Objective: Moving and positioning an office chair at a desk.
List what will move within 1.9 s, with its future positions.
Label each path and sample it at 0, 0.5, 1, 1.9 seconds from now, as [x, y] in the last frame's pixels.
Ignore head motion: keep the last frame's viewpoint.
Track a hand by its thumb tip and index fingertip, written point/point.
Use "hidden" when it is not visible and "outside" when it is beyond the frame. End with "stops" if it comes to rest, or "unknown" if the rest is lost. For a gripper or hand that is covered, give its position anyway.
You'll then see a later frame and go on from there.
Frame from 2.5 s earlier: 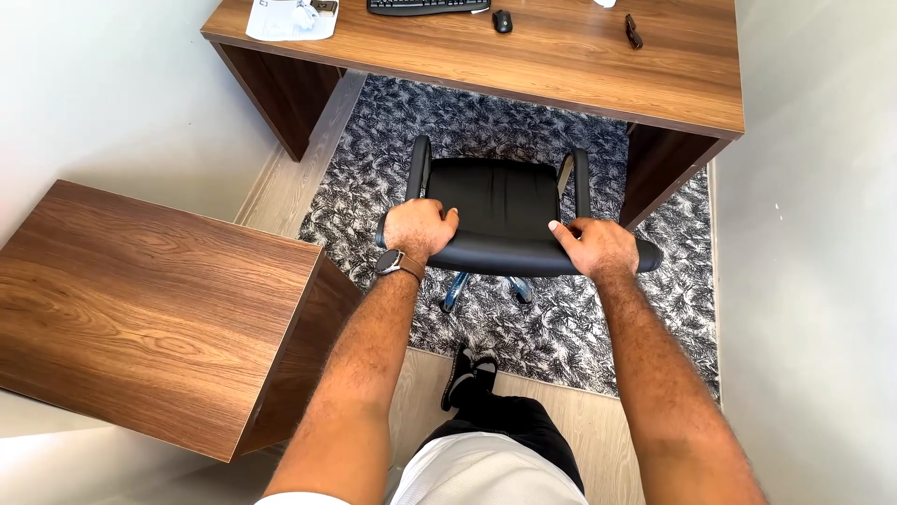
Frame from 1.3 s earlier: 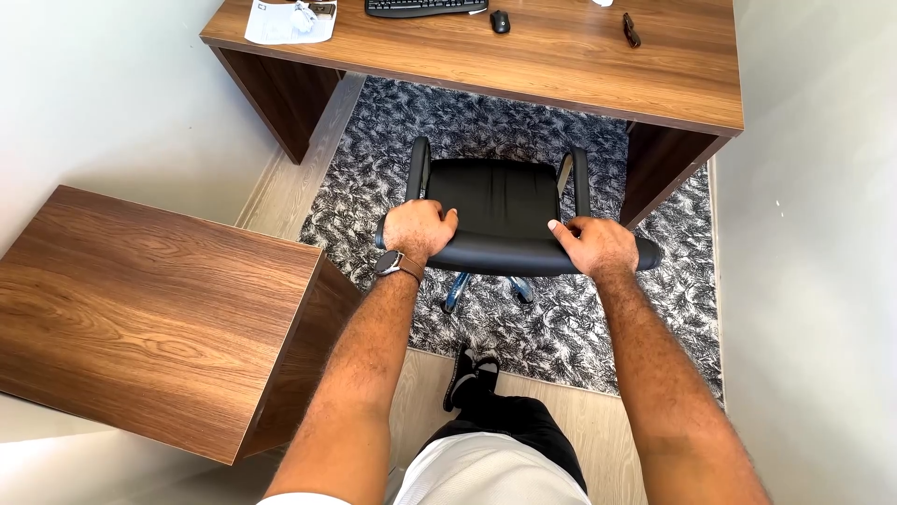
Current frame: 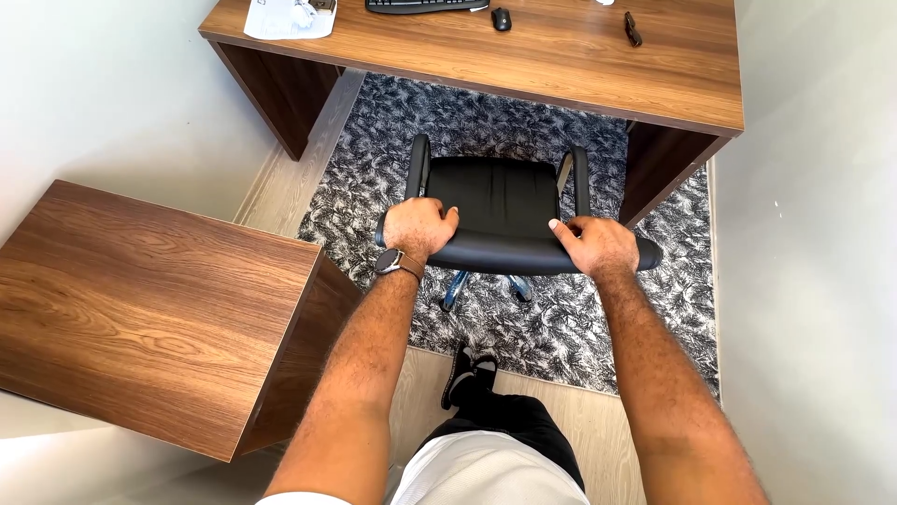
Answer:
left hand: [454, 212]/[440, 222] [454, 212]/[440, 221] [454, 211]/[439, 223] [489, 353]/[493, 342]
right hand: [553, 224]/[571, 234] [553, 224]/[571, 235] [554, 224]/[571, 234] [538, 310]/[542, 288]

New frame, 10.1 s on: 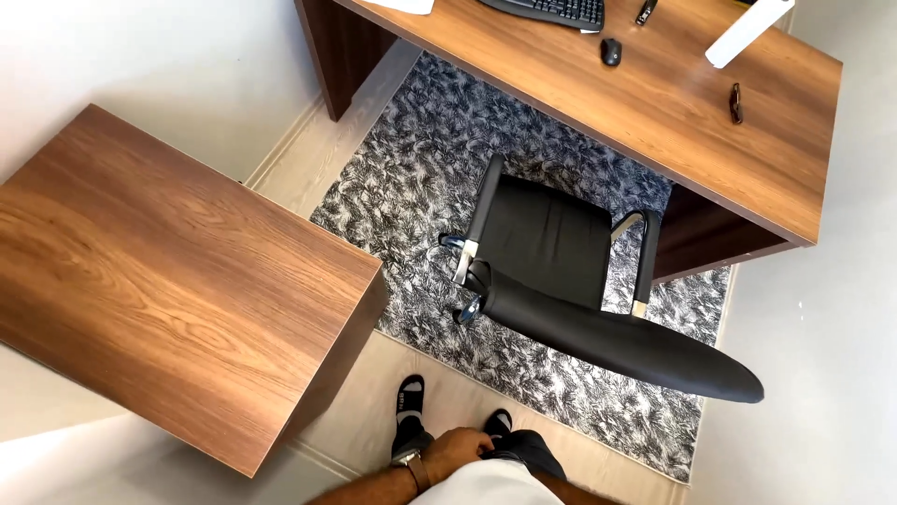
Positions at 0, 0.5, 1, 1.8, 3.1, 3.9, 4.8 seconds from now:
left hand: [491, 465]/[490, 451] [487, 463]/[484, 461] [445, 453]/[441, 452] [562, 405]/[558, 398] [549, 298]/[515, 285] [534, 288]/[512, 281] [535, 287]/[510, 283]

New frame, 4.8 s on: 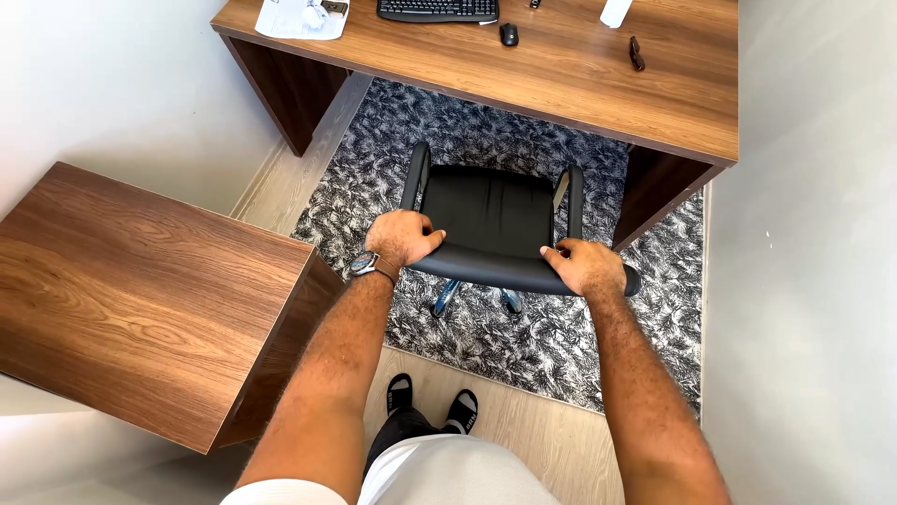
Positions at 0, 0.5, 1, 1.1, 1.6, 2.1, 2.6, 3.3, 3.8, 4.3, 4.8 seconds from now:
left hand: [443, 236]/[427, 239] [443, 234]/[429, 234] [462, 235]/[450, 226] [514, 271]/[505, 237] outside/[720, 480] [581, 303]/[577, 260] [417, 224]/[399, 232] [436, 225]/[422, 208] [437, 228]/[416, 232] stops

